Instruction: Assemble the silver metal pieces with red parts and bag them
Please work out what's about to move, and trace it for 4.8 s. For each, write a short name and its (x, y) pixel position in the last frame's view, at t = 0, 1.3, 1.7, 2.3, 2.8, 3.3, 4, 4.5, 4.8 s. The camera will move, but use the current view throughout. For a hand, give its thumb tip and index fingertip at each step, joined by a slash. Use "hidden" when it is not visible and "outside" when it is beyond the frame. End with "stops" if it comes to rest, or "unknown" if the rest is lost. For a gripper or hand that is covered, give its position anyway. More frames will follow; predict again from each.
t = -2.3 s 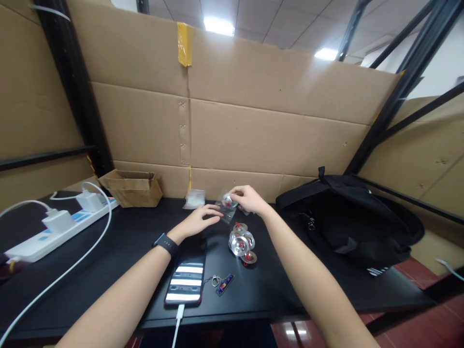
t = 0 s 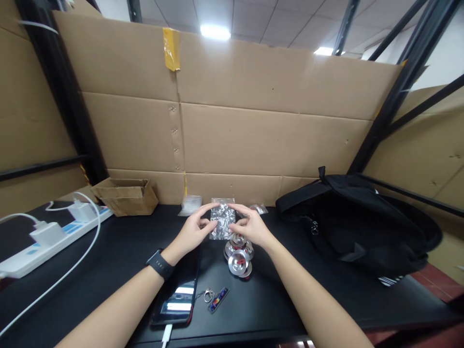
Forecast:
clear plastic bag: (223, 218) (212, 204) (192, 202) (191, 203) (191, 203) (191, 203) (191, 203) hidden hidden
clear plastic bag: hidden hidden hidden (248, 212) (246, 213) (247, 214) (245, 209) (239, 225) (238, 231)
left hand: (218, 221)/(220, 205) (207, 215)/(214, 214) (190, 211)/(195, 209) (193, 218)/(195, 214) (193, 219)/(196, 210) (199, 220)/(204, 212) (211, 221)/(215, 210) (228, 252)/(234, 248) (227, 257)/(234, 250)
right hand: (230, 227)/(227, 206) (230, 217)/(228, 200) (241, 209)/(242, 197) (256, 216)/(252, 206) (257, 219)/(250, 209) (251, 222)/(248, 213) (248, 208)/(248, 206) (240, 219)/(238, 224) (237, 222)/(238, 228)

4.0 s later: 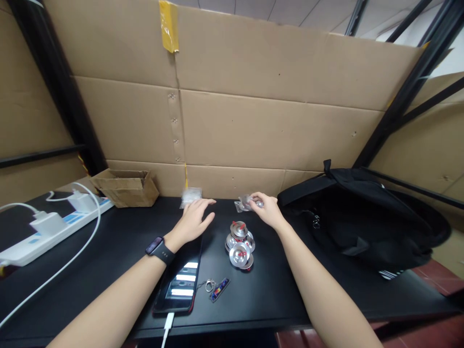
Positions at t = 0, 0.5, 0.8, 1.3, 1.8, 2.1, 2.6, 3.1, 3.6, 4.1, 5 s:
clear plastic bag: (247, 202) (241, 218) (239, 224) (238, 219) (228, 210) (227, 214) (227, 214) (228, 209) (222, 208) (192, 196) (194, 197)
left hand: (213, 213)/(216, 203) (230, 245)/(235, 240) (229, 250)/(236, 242) (230, 238)/(236, 230) (221, 216)/(222, 213) (220, 219)/(227, 210) (219, 219)/(217, 192) (222, 224)/(230, 216) (215, 215)/(223, 214) (189, 208)/(193, 204) (194, 200)/(193, 204)
right hand: (250, 202)/(249, 200) (242, 212)/(240, 217) (239, 215)/(240, 221) (239, 208)/(238, 216) (235, 213)/(240, 195) (232, 217)/(230, 216) (234, 221)/(231, 195) (232, 220)/(230, 195) (236, 206)/(230, 195) (248, 199)/(246, 191) (253, 202)/(250, 197)

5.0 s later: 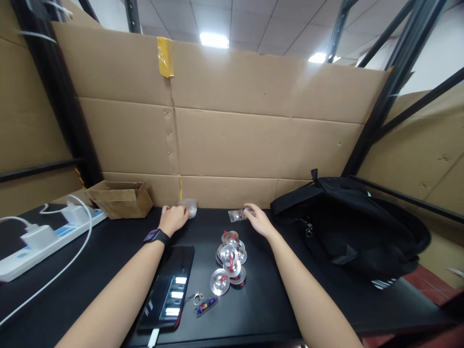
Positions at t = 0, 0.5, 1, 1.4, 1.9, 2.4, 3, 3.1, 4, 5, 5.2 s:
clear plastic bag: (237, 215) (237, 214) (236, 214) (236, 214) (237, 215) (236, 217) (236, 218) (236, 218) (241, 215) (228, 227) (227, 229)
left hand: (188, 209)/(187, 214) (185, 213)/(189, 211) (186, 215)/(195, 202) (185, 215)/(194, 202) (186, 211)/(193, 202) (185, 210)/(191, 202) (188, 212)/(193, 209) (190, 213)/(195, 210) (207, 213)/(212, 215) (222, 244)/(225, 231) (224, 245)/(229, 232)
right hand: (245, 210)/(243, 206) (245, 211)/(243, 208) (242, 214)/(242, 210) (243, 215)/(241, 211) (241, 223)/(234, 214) (236, 224)/(236, 219) (239, 219)/(241, 221) (241, 217)/(242, 219) (243, 214)/(243, 213) (229, 226)/(229, 226) (229, 229)/(229, 229)

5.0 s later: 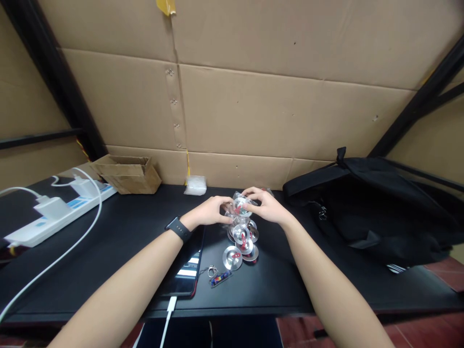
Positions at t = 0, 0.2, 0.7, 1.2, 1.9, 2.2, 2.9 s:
clear plastic bag: (240, 207) (239, 209) (239, 208) (238, 196) (238, 194) (234, 200) (221, 183)
left hand: (234, 223)/(237, 211) (237, 225)/(241, 212) (237, 204)/(240, 206) (233, 197)/(234, 191) (231, 196)/(237, 195) (232, 203)/(238, 192) (218, 195)/(225, 196)
right hand: (242, 207)/(241, 207) (242, 209)/(242, 209) (244, 201)/(242, 203) (244, 197)/(246, 182) (243, 197)/(240, 197) (241, 201)/(237, 196) (243, 196)/(241, 184)

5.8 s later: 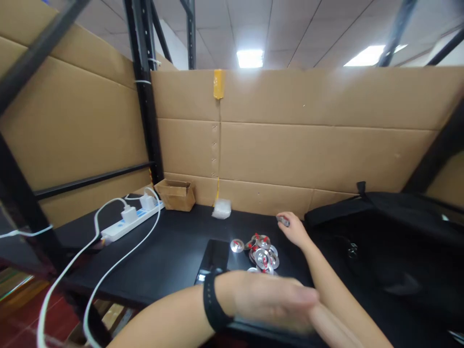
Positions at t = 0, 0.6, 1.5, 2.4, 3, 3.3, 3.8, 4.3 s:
clear plastic bag: (283, 221) (284, 224) (267, 224) (263, 233) (265, 227) (267, 223) (260, 227) (253, 224)
left hand: (324, 301)/(349, 344) (232, 221)/(238, 220) (248, 223)/(251, 217) (249, 242)/(253, 239) (239, 248)/(242, 248) (242, 252)/(249, 246) (251, 229)/(250, 224) (250, 229)/(251, 214)
right hand: (281, 225)/(277, 218) (287, 231)/(283, 219) (268, 224)/(265, 226) (266, 227)/(266, 233) (269, 221)/(270, 227) (273, 216)/(272, 221) (266, 218)/(264, 221) (258, 230)/(257, 224)

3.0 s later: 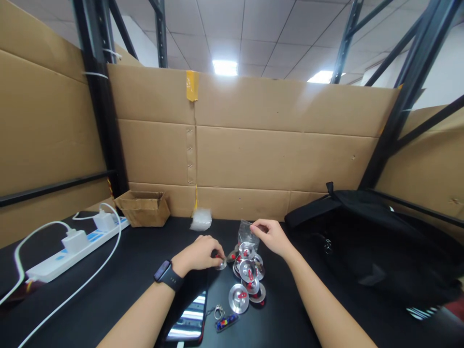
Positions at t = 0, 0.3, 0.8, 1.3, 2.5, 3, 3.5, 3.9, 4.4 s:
clear plastic bag: (247, 235) (249, 230) (242, 238) (234, 235) (232, 231) (203, 219) stops
silver metal disc with red part: (220, 263) (222, 261) (221, 259) (221, 259) (221, 259) (221, 259) (221, 259) (221, 259) (222, 249)
left hand: (221, 261)/(224, 261) (224, 266)/(231, 258) (233, 240)/(231, 234) (232, 239)/(231, 222) (229, 241)/(234, 243) (200, 229)/(204, 229) (204, 234)/(205, 228) (214, 242)/(218, 237) (221, 242)/(222, 245)
right hand: (251, 227)/(252, 234) (254, 222)/(253, 227) (248, 225)/(246, 228) (240, 239)/(239, 233) (243, 230)/(242, 218) (251, 229)/(248, 220) (249, 237)/(244, 231) (255, 243)/(253, 233) (250, 236)/(243, 231)

